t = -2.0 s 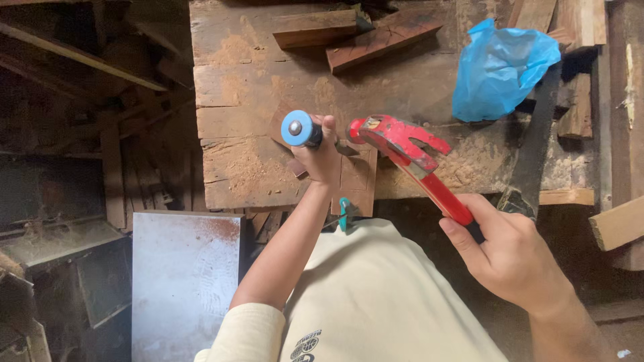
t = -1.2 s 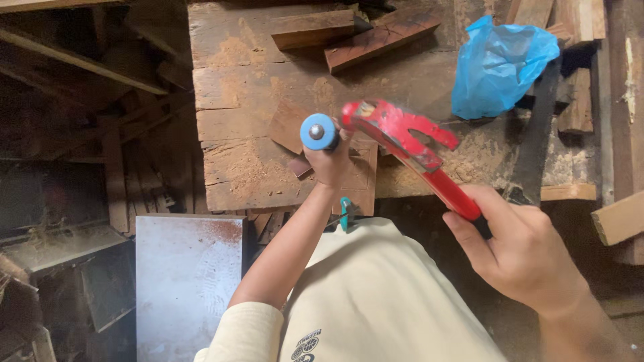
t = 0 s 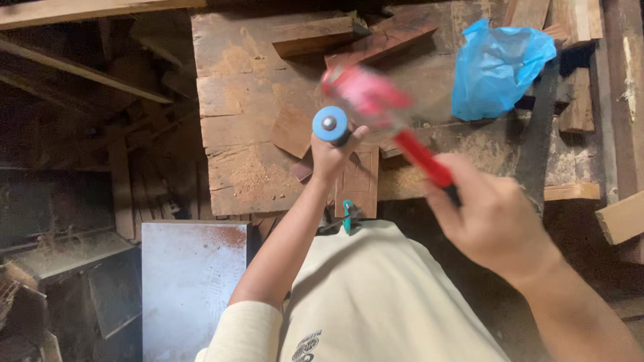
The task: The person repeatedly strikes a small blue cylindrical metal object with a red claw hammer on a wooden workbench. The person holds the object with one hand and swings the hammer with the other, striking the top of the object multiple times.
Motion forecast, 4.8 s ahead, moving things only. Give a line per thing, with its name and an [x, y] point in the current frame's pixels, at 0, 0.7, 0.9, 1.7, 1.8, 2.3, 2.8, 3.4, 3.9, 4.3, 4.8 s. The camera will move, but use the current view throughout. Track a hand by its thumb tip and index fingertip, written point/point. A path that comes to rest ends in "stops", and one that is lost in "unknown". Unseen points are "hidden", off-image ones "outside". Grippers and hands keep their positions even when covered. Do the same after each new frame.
red claw hammer: [394, 131] [417, 129] [476, 116] [470, 128] [477, 124] [430, 144] [472, 149] [460, 166] [452, 172] [446, 207] [466, 210]
chisel with blue-capped handle: [336, 131] [370, 122] [375, 127] [376, 126] [377, 126] [368, 121] [318, 124] [292, 121] [334, 129] [336, 141] [336, 124]
left hand: [363, 132]/[352, 129] [397, 143]/[374, 104] [397, 146]/[373, 115] [381, 140]/[373, 120] [382, 141]/[376, 120] [369, 139]/[369, 114] [342, 119]/[332, 117] [300, 99]/[287, 107] [366, 128]/[353, 131] [368, 131]/[357, 139] [356, 138]/[343, 114]
right hand: [427, 187]/[435, 169] [450, 178]/[459, 167] [481, 184]/[488, 173] [476, 187]/[487, 172] [475, 187]/[485, 174] [460, 198]/[469, 190] [479, 215]/[478, 209] [469, 226]/[467, 221] [461, 233]/[462, 224] [455, 261]/[459, 245] [463, 272]/[458, 258]

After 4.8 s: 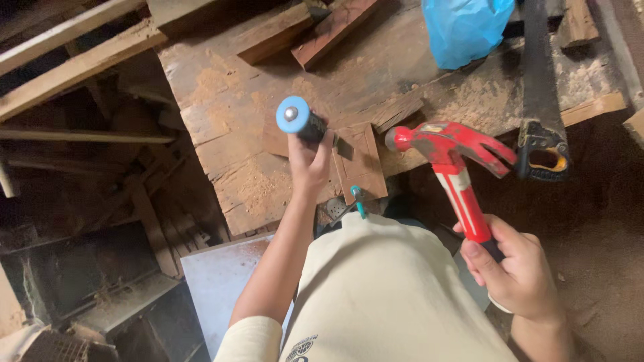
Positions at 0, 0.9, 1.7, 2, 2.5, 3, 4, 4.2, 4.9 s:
red claw hammer: [454, 179] [447, 178] [440, 170] [436, 171] [428, 173] [433, 179] [442, 187] [444, 186] [462, 210]
chisel with blue-capped handle: [307, 125] [337, 134] [326, 170] [330, 180] [332, 182] [338, 189] [335, 175] [351, 177] [390, 195]
left hand: [330, 133]/[311, 113] [368, 128]/[354, 130] [357, 164]/[340, 157] [360, 171]/[344, 168] [364, 172]/[347, 174] [369, 175]/[357, 178] [365, 169]/[354, 169] [379, 173]/[363, 170] [402, 192]/[396, 175]
right hand: [464, 244]/[458, 229] [462, 243]/[454, 230] [464, 233]/[455, 218] [465, 232]/[455, 214] [459, 233]/[450, 215] [460, 237]/[452, 220] [469, 247]/[464, 226] [471, 249]/[468, 229] [495, 263]/[501, 239]

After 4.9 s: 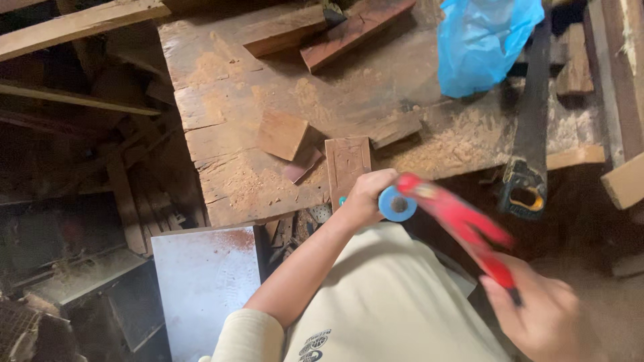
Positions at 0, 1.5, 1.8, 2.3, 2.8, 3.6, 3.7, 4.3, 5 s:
red claw hammer: [463, 227] [420, 230] [450, 277] [412, 233] [409, 211] [421, 252] [416, 222] [414, 269] [427, 241]
chisel with blue-capped handle: [393, 203] [377, 189] [373, 187] [372, 173] [367, 167] [366, 171] [365, 170] [366, 176] [371, 172]
left hand: [405, 202]/[403, 185] [391, 191]/[389, 175] [385, 189]/[386, 175] [388, 173]/[385, 165] stops
right hand: [488, 282]/[497, 260] [456, 280]/[464, 258] [461, 290]/[473, 267] [442, 274]/[454, 256] [445, 264]/[454, 251] [447, 280]/[458, 270] [444, 264]/[456, 254] [451, 286]/[464, 269] [468, 284]/[483, 265]

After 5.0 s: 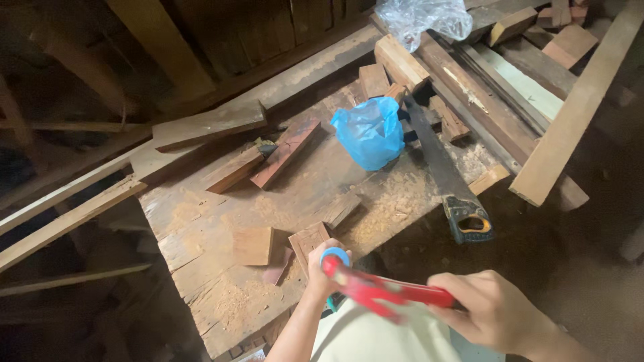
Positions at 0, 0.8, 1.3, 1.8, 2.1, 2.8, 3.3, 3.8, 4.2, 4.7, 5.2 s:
red claw hammer: [382, 290] [377, 285] [391, 280] [408, 313] [376, 311] [385, 290] [428, 239] [406, 262] [403, 266] [397, 268] [391, 268]
chisel with blue-capped handle: [334, 259] [330, 262] [329, 266] [332, 269] [333, 269] [315, 274] [245, 254] [267, 248] [271, 247] [272, 248] [281, 250]
left hand: [350, 252]/[340, 250] [349, 254]/[338, 253] [348, 255]/[340, 251] [349, 256]/[340, 257] [348, 257]/[340, 258] [336, 266]/[324, 260] [269, 242]/[253, 238] [287, 233]/[279, 238] [291, 236]/[282, 237] [291, 240]/[285, 239] [300, 241]/[291, 240]
right hand: [430, 310]/[431, 288] [423, 303]/[425, 287] [428, 303]/[430, 285] [429, 318]/[430, 295] [424, 317]/[424, 294] [421, 306]/[419, 282] [444, 278]/[438, 258] [429, 294]/[422, 271] [432, 297]/[425, 274] [428, 297]/[421, 272] [425, 298]/[418, 273]

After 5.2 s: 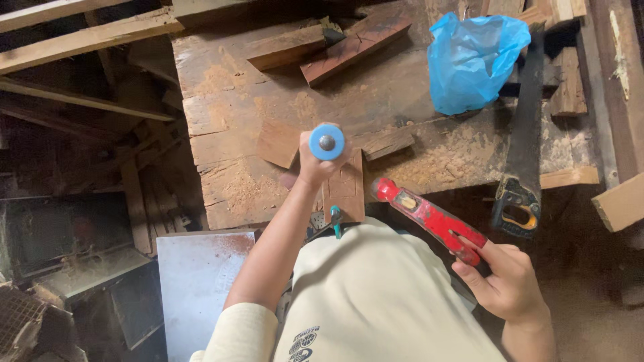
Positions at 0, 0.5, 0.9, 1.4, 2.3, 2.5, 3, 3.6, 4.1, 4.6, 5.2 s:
red claw hammer: [435, 220] [411, 212] [401, 180] [387, 168] [384, 170] [434, 168] [422, 210] [372, 180] [367, 174] [368, 180] [359, 209]
chisel with blue-capped handle: [326, 144] [338, 149] [340, 146] [342, 153] [336, 155] [336, 151] [328, 147] [322, 136] stops
left hand: [350, 144]/[341, 139] [357, 152]/[350, 143] [361, 159]/[353, 143] [360, 158]/[356, 144] [357, 154]/[349, 151] [358, 154]/[345, 152] [349, 149]/[342, 147] [343, 144]/[335, 136] [344, 139]/[330, 136] [346, 140]/[336, 141] [339, 151]/[329, 148]
right hand: [454, 265]/[462, 240] [441, 252]/[451, 230] [430, 232]/[441, 214] [428, 215]/[439, 190] [422, 222]/[436, 210] [452, 245]/[462, 222] [434, 243]/[442, 223] [406, 229]/[420, 209] [402, 228]/[423, 216] [413, 241]/[434, 229] [418, 248]/[435, 232]

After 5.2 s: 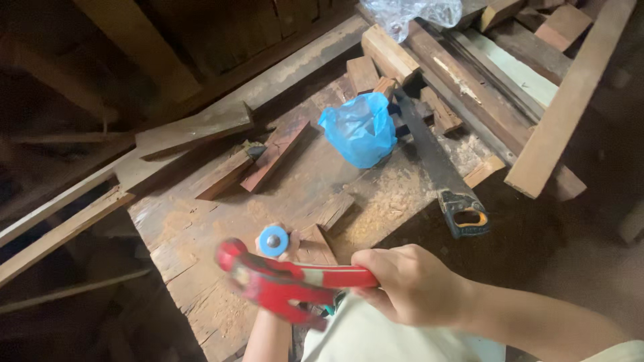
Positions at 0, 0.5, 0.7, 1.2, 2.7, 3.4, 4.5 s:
red claw hammer: [297, 282] [318, 254] [322, 245] [317, 250] [328, 257] [326, 264] [344, 246]
chisel with blue-capped handle: [274, 241] [277, 254] [282, 251] [288, 250] [291, 252] [291, 256] [291, 249]
left hand: [297, 248]/[288, 249] [297, 246]/[290, 242] [300, 242]/[294, 243] stops
right hand: [353, 288]/[359, 269] [361, 278]/[364, 263] [365, 277]/[367, 260] [364, 284]/[363, 259] [367, 291]/[364, 272] [372, 302]/[370, 280] [371, 294]/[364, 268]

